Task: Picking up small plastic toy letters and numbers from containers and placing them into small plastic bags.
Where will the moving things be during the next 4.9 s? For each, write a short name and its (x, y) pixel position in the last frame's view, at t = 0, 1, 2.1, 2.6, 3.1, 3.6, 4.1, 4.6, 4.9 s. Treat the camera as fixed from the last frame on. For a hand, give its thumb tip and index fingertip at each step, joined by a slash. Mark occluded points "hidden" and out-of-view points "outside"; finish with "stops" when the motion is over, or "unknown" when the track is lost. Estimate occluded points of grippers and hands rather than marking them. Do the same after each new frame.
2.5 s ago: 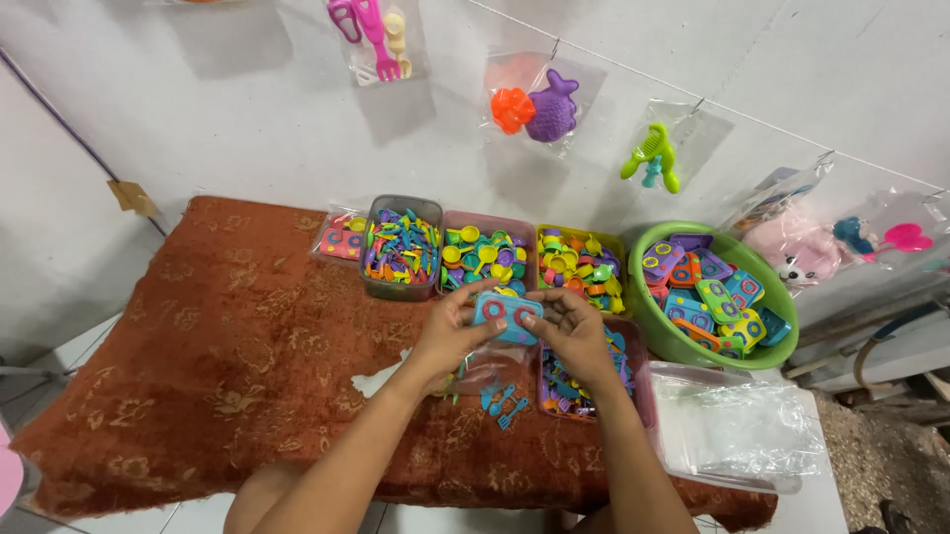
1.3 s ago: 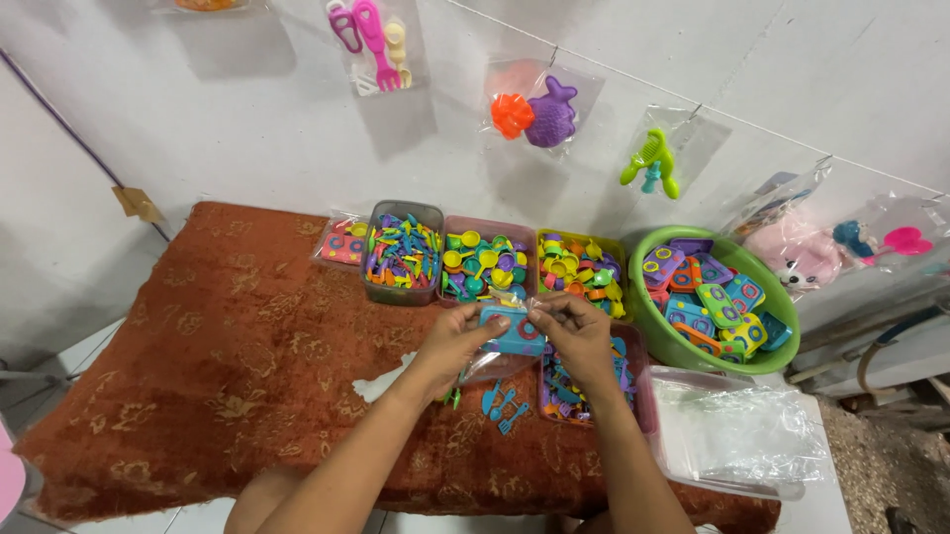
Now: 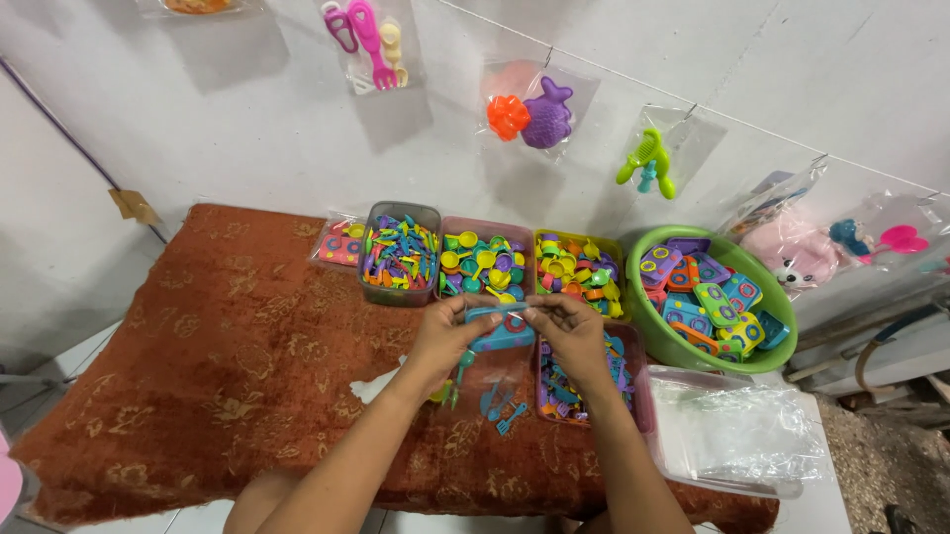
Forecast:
blue toy stove: (500, 328) (502, 326) (503, 330) (507, 330) (528, 349) (518, 325) (504, 325) (492, 339) (496, 345)
clear plastic bag: (496, 363) (497, 354) (503, 350) (507, 345) (536, 321) (525, 307) (504, 300) (496, 298) (503, 296)
left hand: (503, 316)/(499, 299) (505, 326)/(501, 299) (516, 333)/(516, 318) (511, 326)/(512, 312) (527, 371)/(523, 326) (508, 322)/(509, 305) (491, 306)/(498, 297) (491, 304)/(489, 299) (505, 317)/(502, 300)
right hand: (526, 310)/(528, 295) (512, 323)/(516, 310) (524, 324)/(527, 319) (519, 324)/(522, 319) (555, 315)/(552, 315) (544, 308)/(544, 299) (525, 303)/(524, 301) (512, 311)/(513, 309) (519, 310)/(517, 306)

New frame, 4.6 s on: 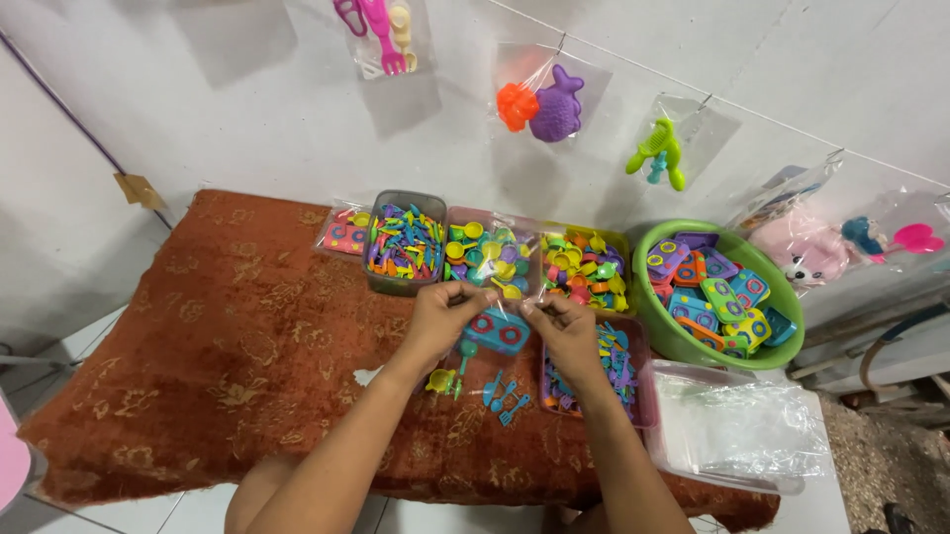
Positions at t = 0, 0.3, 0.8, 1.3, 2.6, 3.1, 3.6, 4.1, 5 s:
blue toy stove: (497, 331) (502, 337) (504, 332) (515, 338) (484, 357) (440, 331) (437, 339) (436, 336) (437, 345)
clear plastic bag: (502, 289) (509, 288) (521, 267) (535, 268) (496, 306) (444, 294) (434, 286) (444, 275) (436, 280)
blue toy utensils: (505, 399) (505, 399) (505, 399) (505, 399) (505, 399) (497, 399) (492, 399) (489, 394) (514, 381)
left hand: (497, 295)/(495, 291) (511, 309)/(508, 291) (503, 309)/(502, 298) (507, 325)/(505, 311) (477, 292)/(491, 273) (433, 259)/(443, 256) (436, 263)/(453, 266) (440, 264)/(454, 272) (432, 263)/(449, 263)
right hand: (518, 303)/(519, 301) (525, 302)/(523, 297) (527, 305)/(527, 303) (550, 293)/(544, 297) (487, 332)/(498, 297) (500, 395)/(502, 379) (500, 386)/(501, 375) (494, 378)/(493, 373) (446, 396)/(439, 387)

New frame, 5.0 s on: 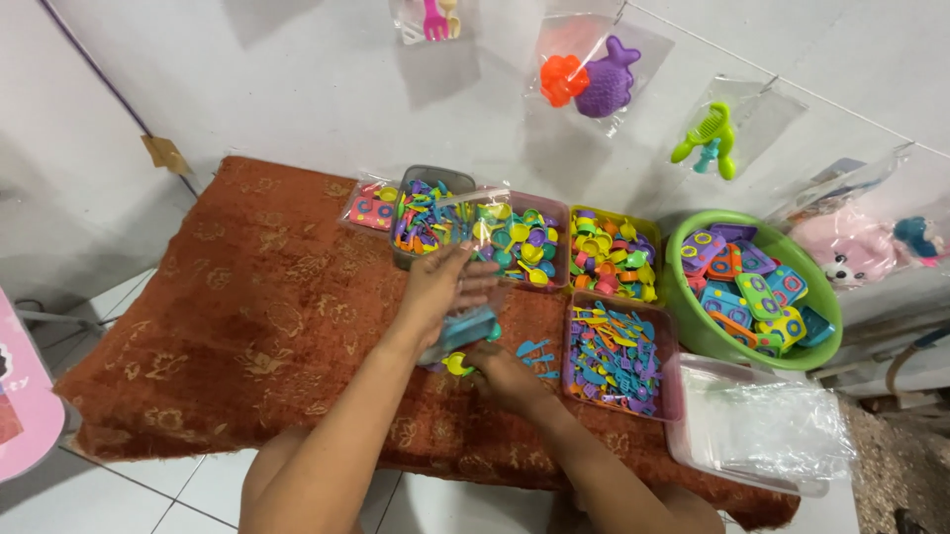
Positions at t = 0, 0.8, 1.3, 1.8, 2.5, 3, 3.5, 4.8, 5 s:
blue toy stove: (468, 328) (486, 345) (519, 383) (505, 395) (518, 384) (518, 383) (531, 361) (534, 352) (533, 347)
clear plastic bag: (469, 261) (505, 292) (543, 336) (539, 351) (542, 335) (537, 332) (566, 314) (559, 287) (563, 281)
green toy utensils: hidden (564, 299) (594, 293) (580, 307) (559, 306) (556, 298) (584, 285) (539, 312) (543, 311)
left hand: (466, 244)/(483, 244) (509, 277)/(514, 274) (565, 328)/(565, 331) (568, 342)/(565, 346) (561, 325)/(567, 321) (554, 318)/(560, 317) (529, 372)/(547, 349) (536, 338)/(550, 312) (534, 334)/(548, 311)
right hand: (467, 378)/(461, 368) (566, 300)/(566, 281) (605, 292)/(617, 274) (590, 303)/(577, 291) (580, 290)/(586, 255) (571, 281)/(559, 276) (602, 266)/(586, 261) (552, 308)/(555, 298) (554, 307)/(558, 298)

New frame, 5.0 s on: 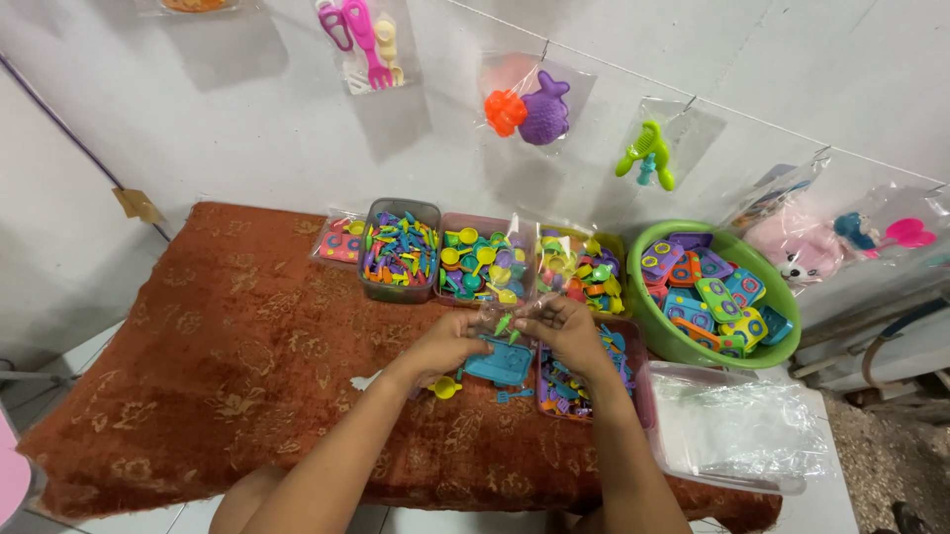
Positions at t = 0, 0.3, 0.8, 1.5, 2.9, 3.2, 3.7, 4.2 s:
blue toy stove: (499, 363) (501, 363) (500, 358) (496, 349) (416, 304) (406, 320) (415, 327) (454, 372)
clear plastic bag: (522, 297) (524, 297) (529, 286) (524, 295) (417, 265) (402, 264) (421, 282) (488, 314)
green toy utensils: (508, 328) (509, 335) (509, 336) (505, 334) hidden hidden hidden (461, 373)
purple toy utensils: hidden hidden hidden (414, 391) (414, 391) (437, 348) (472, 328) (520, 317)
left hand: (498, 350)/(511, 327) (495, 349)/(508, 334) (483, 347)/(504, 329) (501, 322)/(507, 313) (412, 260)/(419, 251) (404, 263)/(413, 253) (414, 271)/(418, 252) (482, 319)/(493, 305)
right hand: (516, 322)/(520, 314) (505, 320)/(515, 314) (511, 313)/(519, 300) (520, 306)/(521, 292) (448, 368)/(447, 362) (426, 352)/(423, 336) (471, 331)/(470, 310) (561, 289)/(524, 300)

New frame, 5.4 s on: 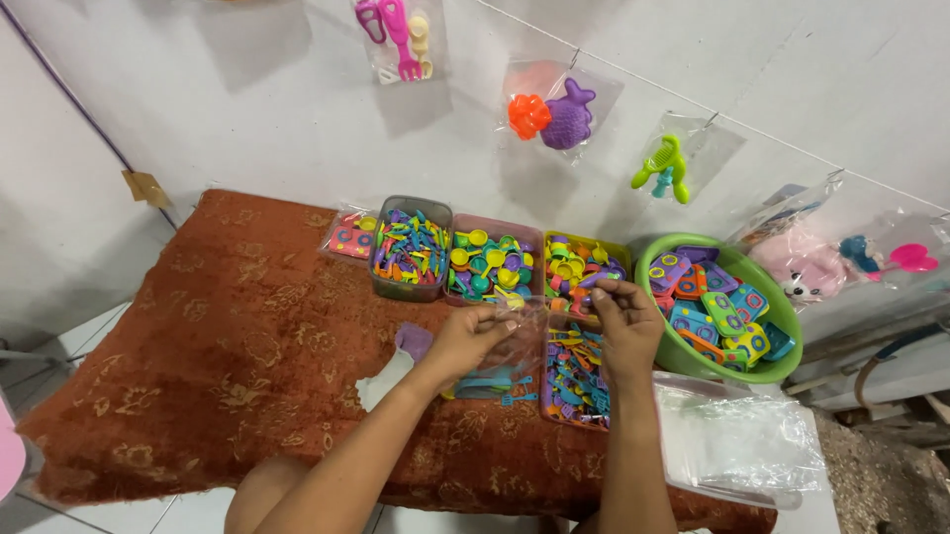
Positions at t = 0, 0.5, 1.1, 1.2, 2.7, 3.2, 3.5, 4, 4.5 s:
blue toy stove: (484, 384) (495, 387) (497, 395) (496, 396) (495, 395) (488, 372) (487, 377) (491, 369) (501, 396)
clear plastic bag: (508, 344) (511, 346) (514, 351) (514, 351) (515, 353) (507, 329) (508, 330) (520, 322) (528, 345)
green toy utensils: hidden hidden (507, 398) (506, 399) (507, 399) (502, 371) (502, 379) (502, 372) (516, 397)
purple toy utensils: (592, 280) (548, 297) (542, 301) (539, 304) (522, 324) (509, 303) (508, 300) (523, 298) (523, 342)
left hand: (512, 324)/(516, 314) (527, 327)/(533, 312) (531, 340)/(541, 320) (532, 339)/(540, 315) (536, 347)/(538, 313) (513, 321)/(515, 282) (509, 317)/(509, 275) (515, 362)/(515, 300) (516, 372)/(542, 349)
right hand: (596, 293)/(603, 283) (548, 303)/(554, 297) (553, 304)/(558, 287) (552, 305)/(554, 290) (527, 324)/(528, 308) (505, 349)/(508, 305) (513, 329)/(511, 311) (531, 313)/(523, 302) (556, 306)/(549, 285)

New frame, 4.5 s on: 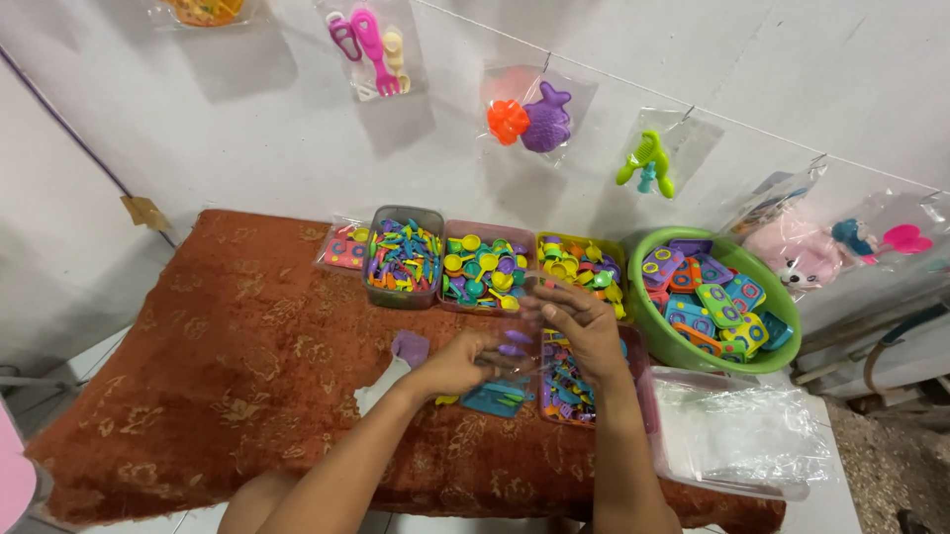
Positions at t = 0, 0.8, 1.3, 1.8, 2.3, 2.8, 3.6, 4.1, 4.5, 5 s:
blue toy stove: (494, 398) (514, 387) (518, 377) (512, 363) (511, 353) (514, 345) (519, 338) (515, 351) (515, 356) (493, 354)
clear plastic bag: (518, 346) (534, 328) (541, 319) (534, 304) (536, 281) (538, 276) (533, 289) (518, 310) (524, 314) (484, 310)
green toy utensils: (509, 398) (533, 381) (536, 371) (530, 354) (528, 344) (528, 340) (528, 344) (528, 347) (530, 350) (507, 350)
purple toy utensils: (514, 343) (524, 322) (526, 330) (509, 332) (514, 325) (510, 330) (519, 331) (524, 332) (524, 337) hidden
left hand: (508, 373)/(534, 348) (517, 373)/(531, 353) (520, 363)/(529, 347) (513, 346)/(521, 334) (496, 340)/(512, 324) (503, 339)/(518, 314) (509, 329)/(515, 320) (511, 333)/(517, 321) (508, 344)/(517, 320) (477, 281)/(492, 268)
right hand: (542, 305)/(536, 285) (543, 296)/(536, 292) (543, 296)/(538, 294) (517, 318)/(522, 304) (528, 308)/(530, 309) (535, 307)/(531, 299) (538, 303)/(532, 292) (539, 303)/(537, 282) (537, 300)/(536, 281) (497, 319)/(495, 301)

